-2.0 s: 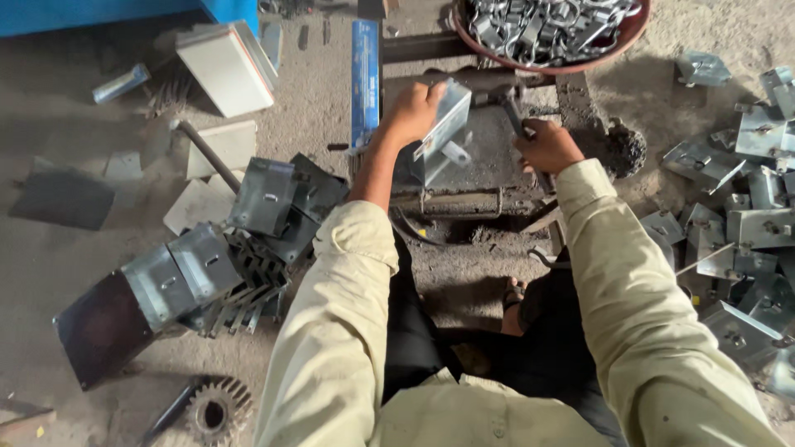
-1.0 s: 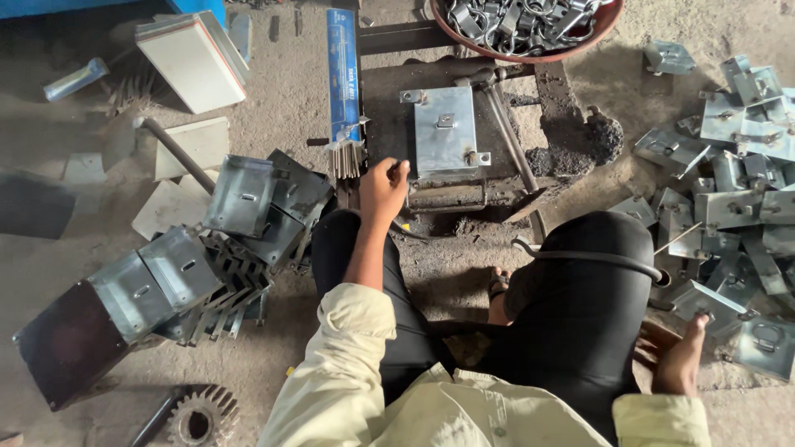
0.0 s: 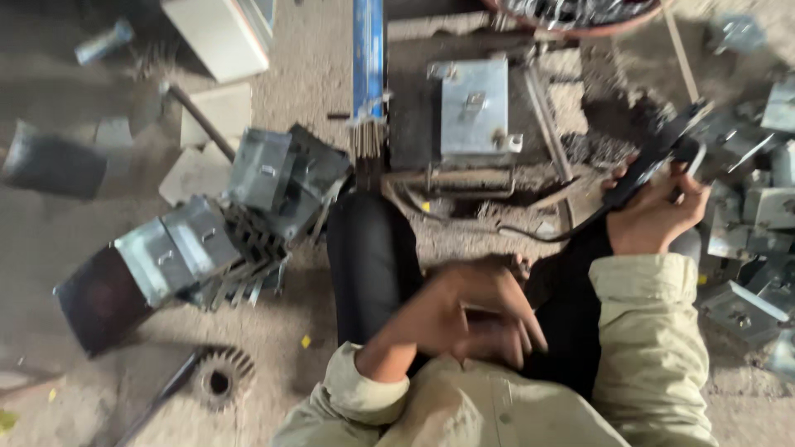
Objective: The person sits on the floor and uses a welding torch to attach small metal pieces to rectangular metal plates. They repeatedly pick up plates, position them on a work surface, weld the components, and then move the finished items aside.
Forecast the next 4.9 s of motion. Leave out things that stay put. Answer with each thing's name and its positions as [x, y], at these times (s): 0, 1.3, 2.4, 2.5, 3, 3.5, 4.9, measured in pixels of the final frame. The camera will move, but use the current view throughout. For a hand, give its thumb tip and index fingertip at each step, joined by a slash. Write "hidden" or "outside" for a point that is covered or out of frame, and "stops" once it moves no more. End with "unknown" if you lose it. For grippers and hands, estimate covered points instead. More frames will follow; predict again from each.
black welding electrode holder with rod: [656, 155] [625, 196] [659, 181] [676, 183] [695, 178] [657, 204] [600, 207]
left hand: [486, 334]/[514, 318] outside outside outside outside [397, 98]/[399, 95] [466, 110]/[465, 101]
right hand: [690, 173]/[668, 157] [673, 213]/[652, 201] [676, 189]/[669, 171] [677, 188]/[695, 174] [707, 177]/[723, 163] [603, 229]/[674, 205] [562, 224]/[624, 203]

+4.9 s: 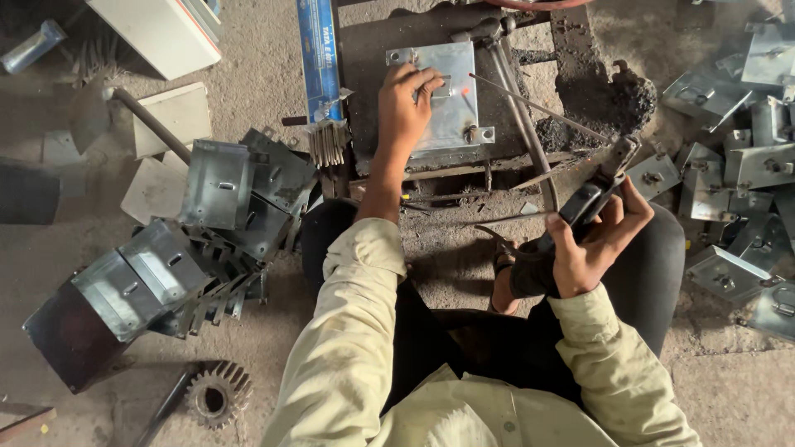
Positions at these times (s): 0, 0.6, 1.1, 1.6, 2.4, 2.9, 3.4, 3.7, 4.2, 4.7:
black welding electrode holder with rod: [594, 195] [579, 193] [577, 193] [576, 191] [571, 190] [566, 191] [566, 192] [617, 192] [696, 272] [696, 278]
left hand: [440, 82]/[438, 71] [441, 79]/[438, 71] [440, 80]/[438, 72] [437, 81]/[439, 74] [437, 81]/[437, 73] [437, 80]/[439, 73] [437, 78]/[437, 73] [438, 75]/[437, 67] [443, 80]/[437, 72] [487, 140]/[405, 118]
right hand: [552, 213]/[621, 185] [538, 219]/[599, 199] [537, 220]/[594, 202] [539, 215]/[600, 191] [532, 217]/[589, 194] [527, 218]/[586, 188] [531, 216]/[586, 197] [578, 205]/[639, 190] [731, 291]/[702, 275] [669, 179]/[674, 169]

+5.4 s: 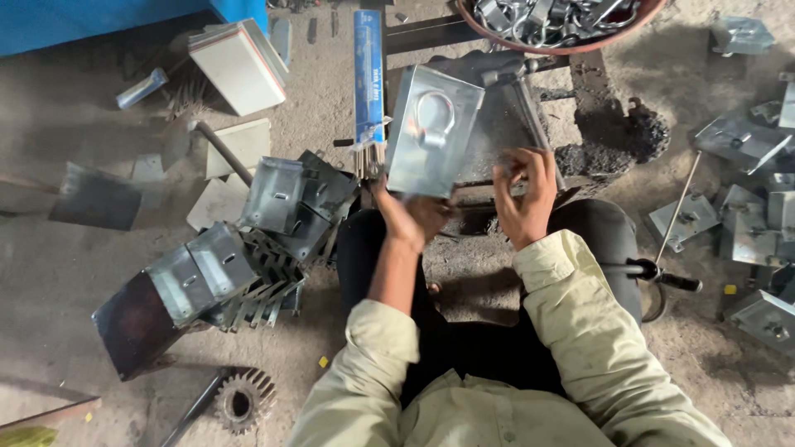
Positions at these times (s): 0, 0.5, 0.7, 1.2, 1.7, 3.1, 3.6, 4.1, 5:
galvanized metal plate with ring latch: [434, 132] [465, 151] [460, 148] [455, 149] [457, 165] [456, 124] [468, 114] stops
black welding electrode holder with rod: [658, 274] [658, 274] [658, 274] [658, 274] [658, 274] [591, 178] [546, 163] [583, 160] [591, 158]
left hand: [381, 171]/[437, 165] [408, 189]/[475, 188] [412, 185]/[467, 175] [411, 194]/[482, 190] [434, 191]/[498, 196] [424, 166]/[398, 111] [414, 156]/[407, 123] [383, 153]/[387, 124] [378, 143]/[376, 125]
right hand: [500, 166]/[510, 151] [489, 136]/[483, 107] [456, 234]/[456, 216] [534, 190]/[549, 163] [612, 217]/[629, 199] [563, 202]/[630, 160] [517, 196]/[570, 147] [545, 199]/[605, 154] [547, 197]/[603, 151]

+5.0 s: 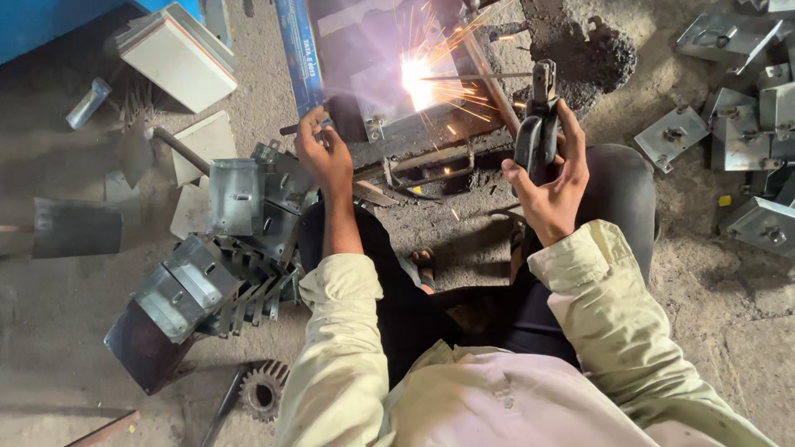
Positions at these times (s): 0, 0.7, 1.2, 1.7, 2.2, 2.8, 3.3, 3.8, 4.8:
black welding electrode holder with rod: [538, 124] [547, 119] [550, 122] [419, 190] [370, 208] [383, 192] [382, 189] [389, 184] [717, 227]
left hand: [327, 128]/[319, 109] [329, 129]/[324, 110] [333, 128]/[327, 109] [498, 187]/[500, 178] [512, 209]/[514, 200] [507, 215]/[510, 204] [504, 214]/[507, 202] [502, 215]/[506, 202] [407, 150]/[360, 81]
right hand: [509, 164]/[564, 100] [523, 153]/[571, 97] [534, 151]/[575, 97] [412, 236]/[432, 171] [395, 239]/[363, 201] [404, 223]/[375, 182] [408, 223]/[374, 178] [418, 222]/[382, 177] [763, 232]/[745, 234]

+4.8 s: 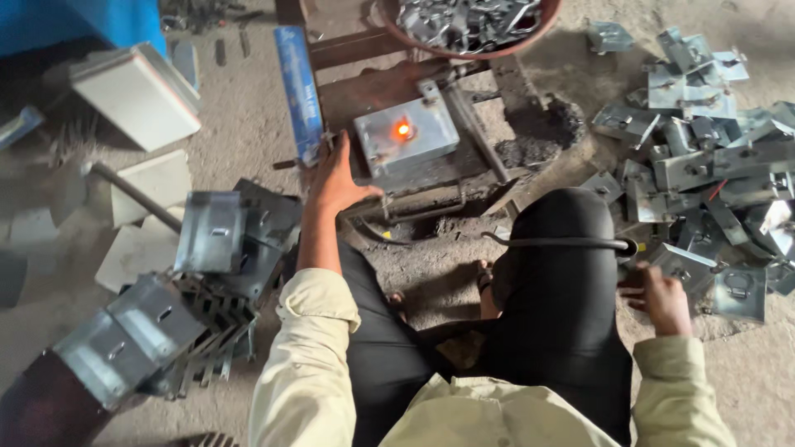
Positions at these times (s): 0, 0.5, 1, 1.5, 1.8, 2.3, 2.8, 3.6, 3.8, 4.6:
galvanized metal plate with ring latch: [406, 134] [434, 134] hidden hidden hidden hidden hidden hidden hidden hidden
galvanized slotted metal plate: [211, 232] [211, 232] [211, 232] [211, 232] [211, 232] [205, 198] [415, 187] [446, 190] [445, 192] [423, 176]
left hand: [381, 192]/[341, 128] [384, 172]/[346, 135] [595, 230]/[610, 185] [320, 206]/[296, 187] [242, 246]/[213, 237] [169, 228]/[181, 220] [467, 223]/[446, 196] [481, 100]/[475, 43] [458, 89]/[456, 54] [448, 203]/[442, 196]
right hand: [658, 261]/[645, 266] [522, 220]/[521, 220] [472, 266]/[472, 259] [495, 257]/[492, 243] [460, 253]/[458, 237] [469, 252]/[465, 238] [483, 238]/[479, 222] [487, 162]/[485, 145] [489, 161]/[489, 145] [440, 191]/[437, 176]

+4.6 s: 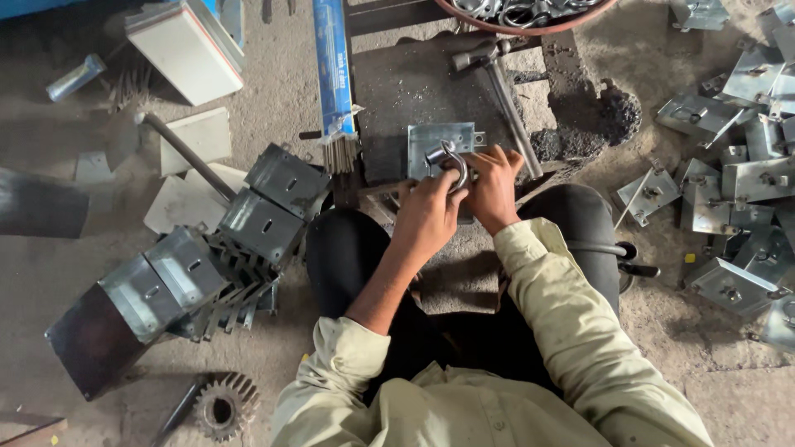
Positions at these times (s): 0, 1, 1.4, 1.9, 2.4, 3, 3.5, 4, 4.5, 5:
ball-peen hammer: [504, 103] [504, 103] [514, 125] [540, 212] [646, 322] [473, 181] [521, 154] [534, 148] [479, 130] [460, 142]
galvanized slotted metal plate: [441, 155] [441, 159] [440, 155] [442, 157] [445, 157] [446, 157] [437, 141] [429, 94] [426, 94] [419, 100]
steel ring latch with clip: [447, 164] [442, 168] [446, 162] [449, 157] [454, 160] [447, 165] [447, 138] [447, 112] [442, 113] [439, 114]
left hand: [460, 188]/[456, 179] [453, 217]/[447, 204] [447, 203]/[458, 186] [470, 211]/[461, 182] [469, 208]/[464, 186] [473, 212]/[460, 187] [461, 159]/[447, 146] [414, 36]/[411, 67] [415, 34]/[413, 74] [412, 38]/[407, 73]
right hand: [457, 173]/[456, 157] [481, 140]/[483, 129] [522, 176]/[526, 177] [524, 245]/[526, 228] [560, 268]/[546, 245] [485, 207]/[482, 201] [512, 184]/[526, 170] [518, 204]/[533, 187] [480, 181]/[488, 172] [479, 174]/[483, 164]

